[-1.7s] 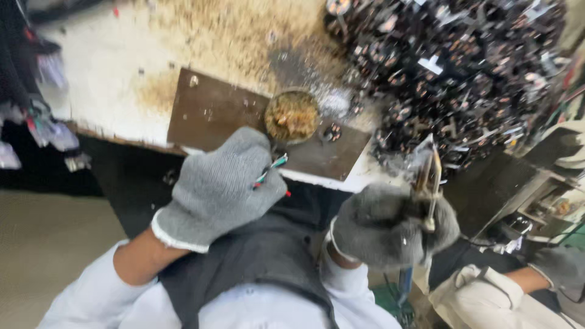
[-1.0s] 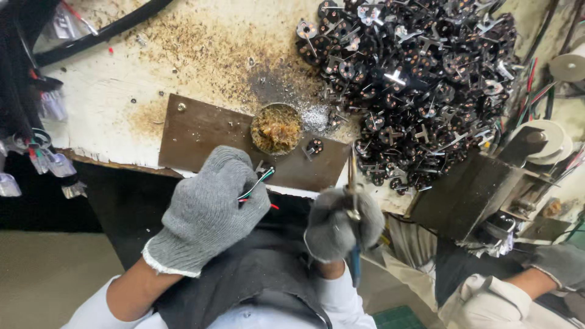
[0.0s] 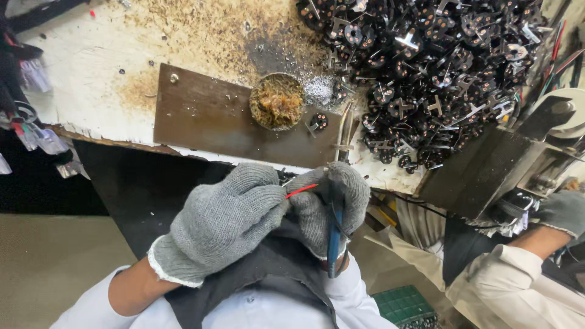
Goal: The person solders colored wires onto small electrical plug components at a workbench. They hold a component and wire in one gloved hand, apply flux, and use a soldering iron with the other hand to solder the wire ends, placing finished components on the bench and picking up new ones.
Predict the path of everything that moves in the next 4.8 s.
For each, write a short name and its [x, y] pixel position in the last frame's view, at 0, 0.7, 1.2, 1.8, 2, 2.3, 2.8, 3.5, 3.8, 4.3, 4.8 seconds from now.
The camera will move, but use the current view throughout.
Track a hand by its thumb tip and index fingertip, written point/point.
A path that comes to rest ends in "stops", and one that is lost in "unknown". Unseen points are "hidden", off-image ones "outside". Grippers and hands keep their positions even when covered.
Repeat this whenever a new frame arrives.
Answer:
blue-handled soldering iron: [337, 187] [343, 185] [298, 185] [303, 185] [305, 187] [343, 211] [320, 223] [345, 210] [317, 224] [323, 217] [318, 218]
black cable with colored wires and attached plug component: [282, 192] [227, 150] [258, 164] [256, 162] [256, 162] [258, 164] stops
left hand: [275, 217]/[273, 202] [253, 144]/[238, 146] [252, 172]/[250, 167] [253, 175]/[247, 162] [256, 176]/[248, 163] [256, 178]/[251, 159] [259, 183]/[251, 168] [259, 181]/[253, 164] [262, 183]/[252, 165] [264, 185]/[252, 168] [260, 184]/[251, 173]
right hand: [295, 200]/[336, 175] [310, 169]/[308, 163] [261, 172]/[277, 163] [275, 160]/[283, 153] [282, 159]/[285, 155] [308, 185]/[308, 184] [292, 219]/[297, 205] [315, 198]/[319, 190] [307, 212]/[307, 202] [295, 216]/[300, 196] [295, 203]/[299, 193]

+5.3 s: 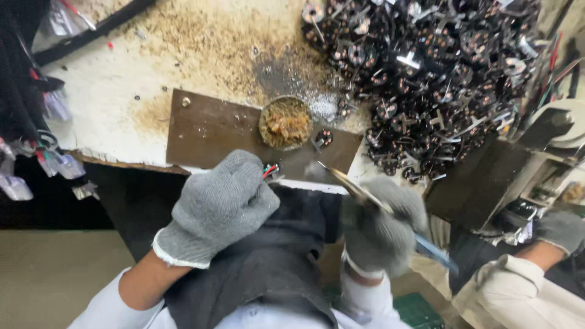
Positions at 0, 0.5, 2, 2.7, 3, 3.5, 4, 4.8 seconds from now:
blue-handled soldering iron: [388, 213] [358, 206] [368, 156] [338, 180] [325, 186] [330, 187] [319, 187] [320, 174]
black cable with colored wires and attached plug component: [266, 174] [268, 167] [224, 168] [228, 167] [229, 173] [199, 184] outside outside
left hand: [262, 183]/[257, 179] [271, 173]/[265, 171] [234, 172]/[227, 166] [239, 168]/[229, 167] [242, 169]/[230, 168] [212, 195]/[195, 180] outside [94, 182]/[45, 191]
right hand: [362, 206]/[363, 195] [345, 174]/[350, 163] [362, 132]/[380, 116] [322, 162]/[331, 153] [316, 165]/[320, 157] [315, 164]/[319, 155] [308, 161]/[329, 153] [312, 156]/[318, 142]

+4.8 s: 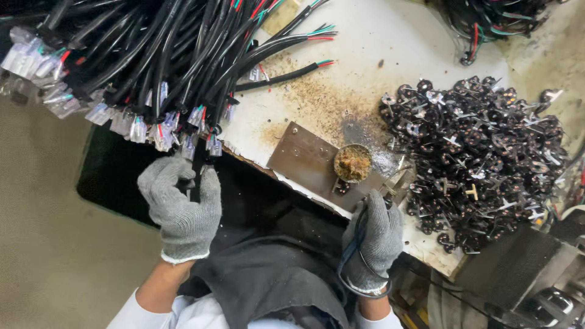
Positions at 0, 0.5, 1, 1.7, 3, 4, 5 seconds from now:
blue-handled soldering iron: [368, 218] [368, 221] [361, 233] [371, 256] [373, 237] [375, 235] [383, 279]
black cable with colored wires: hidden hidden [254, 55] [323, 255] [322, 251] [320, 201] [317, 217]
left hand: [210, 176]/[187, 171] [145, 184]/[190, 140] [241, 70]/[237, 53] [310, 264]/[317, 249] [326, 245]/[323, 245] [337, 203]/[331, 195] [329, 224]/[323, 210]
right hand: [365, 203]/[373, 191] [361, 219]/[364, 202] [359, 223]/[359, 213] [360, 258]/[384, 249] [336, 253]/[370, 226] [352, 213]/[363, 211] [360, 253]/[364, 250]

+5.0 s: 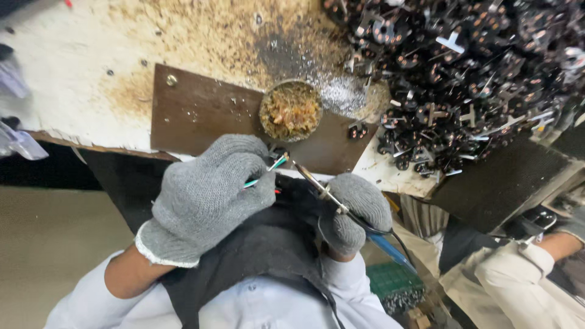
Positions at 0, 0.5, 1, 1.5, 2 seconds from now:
blue-handled soldering iron: [353, 218] [355, 219] [339, 220] [338, 220] [345, 218]
right hand: [324, 193]/[328, 188] [325, 200]/[329, 193] [317, 209]/[320, 192] stops

